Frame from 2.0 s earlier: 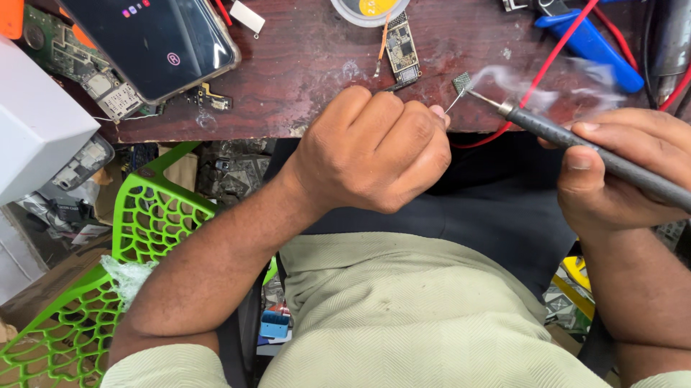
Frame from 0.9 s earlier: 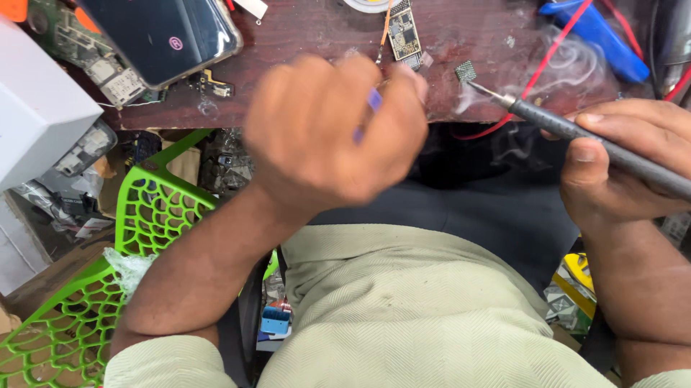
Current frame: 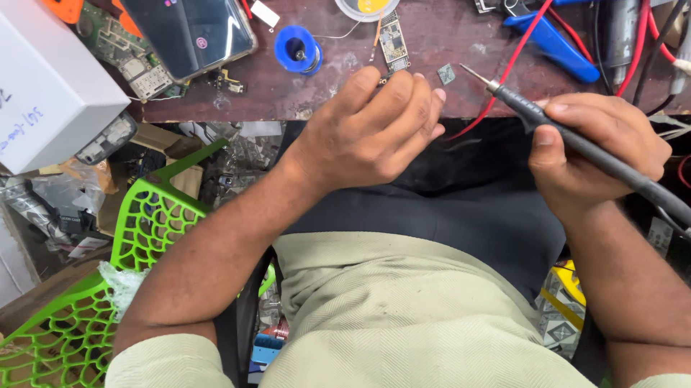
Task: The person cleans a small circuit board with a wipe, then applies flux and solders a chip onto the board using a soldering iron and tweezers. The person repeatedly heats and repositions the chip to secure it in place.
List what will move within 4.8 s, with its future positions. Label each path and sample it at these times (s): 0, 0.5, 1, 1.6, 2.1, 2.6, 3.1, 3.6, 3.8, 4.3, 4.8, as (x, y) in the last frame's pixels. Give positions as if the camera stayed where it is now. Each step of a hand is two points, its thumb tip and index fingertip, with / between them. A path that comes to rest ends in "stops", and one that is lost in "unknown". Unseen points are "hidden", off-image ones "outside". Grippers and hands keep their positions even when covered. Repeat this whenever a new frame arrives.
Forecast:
grey soldering iron: (588, 151) (574, 159) (568, 160) (564, 159) (566, 159) stops
left hand: (424, 119)/(428, 89) (427, 95)/(426, 84) (426, 93)/(429, 85) (423, 94)/(424, 88) (430, 89)/(423, 87) (430, 86)/(426, 84) (431, 87)/(426, 82) (429, 89)/(425, 84) (421, 89)/(424, 83) (422, 93)/(422, 84) (427, 92)/(424, 82)
right hand: (537, 121)/(555, 109) (526, 130)/(549, 115) (520, 138)/(543, 124) (522, 136)/(545, 125) (518, 138)/(548, 124) (524, 139)/(550, 127) (523, 141)/(554, 132) (523, 135)/(557, 126) (524, 136)/(556, 128) (525, 144)/(553, 133) (527, 140)/(557, 134)

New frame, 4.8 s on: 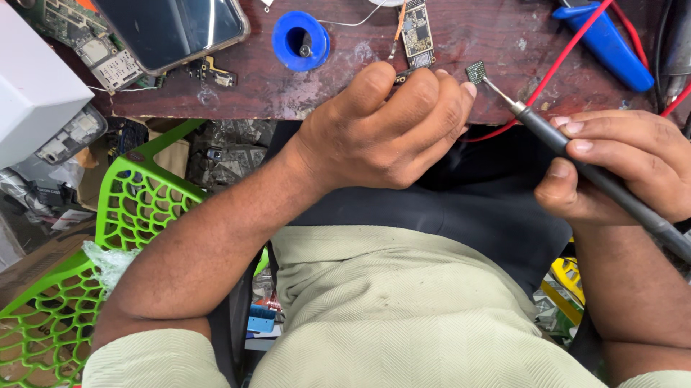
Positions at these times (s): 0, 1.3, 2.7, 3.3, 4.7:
grey soldering iron: (596, 176) (601, 180) (595, 175) (598, 179) (668, 142)
left hand: (450, 96)/(446, 82) (444, 94)/(450, 83) (437, 96)/(448, 85) (459, 134)/(439, 145) outside
right hand: (550, 147)/(585, 143) (553, 151)/(590, 146) (544, 147)/(575, 137) (551, 148)/(582, 133) (661, 116)/outside

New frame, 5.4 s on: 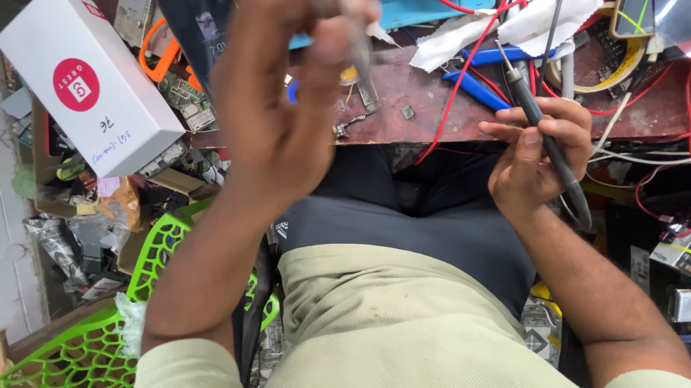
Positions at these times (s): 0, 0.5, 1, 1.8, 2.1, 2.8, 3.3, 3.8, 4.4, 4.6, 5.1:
grey soldering iron: (545, 135) (539, 136) (511, 152) (500, 165) stops
curved metal tweezers: (356, 54) (363, 313) (338, 176) (360, 167) stops
left hand: (345, 51)/(342, 37) (365, 301)/(397, 287) (372, 174)/(369, 152) (392, 144)/(385, 131) stops
right hand: (536, 121)/(553, 110) (528, 128)/(545, 119) (486, 137)/(503, 123) (468, 144)/(483, 136) (467, 149)/(485, 142) (464, 152)/(484, 146) (466, 150)/(484, 145) (469, 149)/(486, 143) (466, 151)/(484, 146) (464, 152)/(483, 146) (471, 152)/(490, 145)

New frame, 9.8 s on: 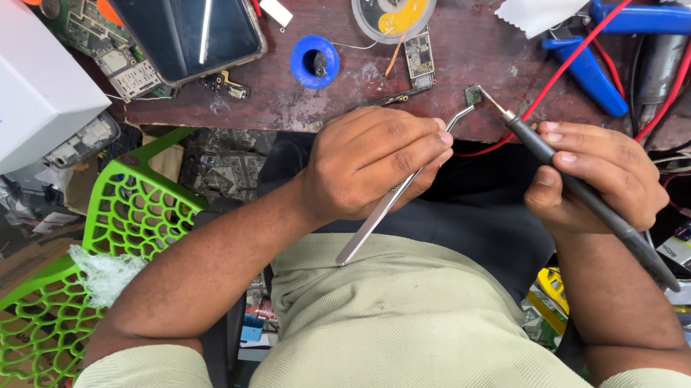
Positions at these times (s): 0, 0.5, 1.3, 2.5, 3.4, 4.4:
grey soldering iron: (581, 190) (581, 191) (583, 192) (597, 199) (599, 199) (611, 197)
curved metal tweezers: (399, 186) (400, 187) (399, 188) (392, 185) (403, 153) (412, 175)
small square chip: (473, 95) (473, 95) (473, 95) (473, 95) (486, 93) (490, 103)
left hand: (447, 155)/(442, 142) (449, 155)/(443, 144) (449, 156)/(443, 143) (442, 150)/(436, 139) (455, 132)/(456, 107) (464, 155)/(463, 138)
right hand: (538, 160)/(567, 150) (540, 160)/(567, 152) (543, 165)/(569, 157) (558, 176)/(586, 166) (564, 179)/(592, 163) (582, 180)/(607, 166)

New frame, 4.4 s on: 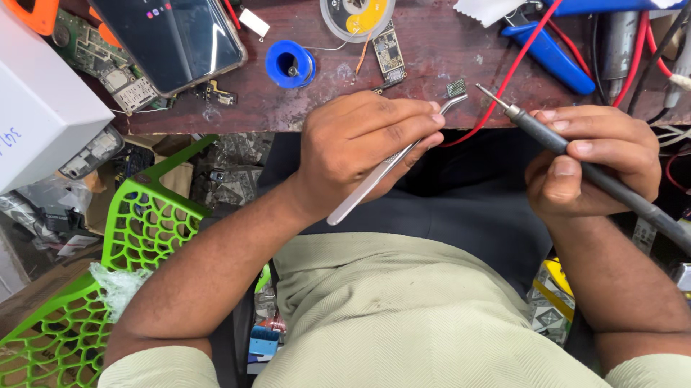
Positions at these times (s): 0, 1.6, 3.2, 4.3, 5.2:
grey soldering iron: (592, 172) (567, 177) stops
curved metal tweezers: (391, 162) hidden hidden (369, 161) hidden
right hand: (562, 158)/(586, 143) (521, 149)/(544, 143) (529, 145)/(554, 137) (524, 153)/(550, 145) (525, 149)/(552, 139)

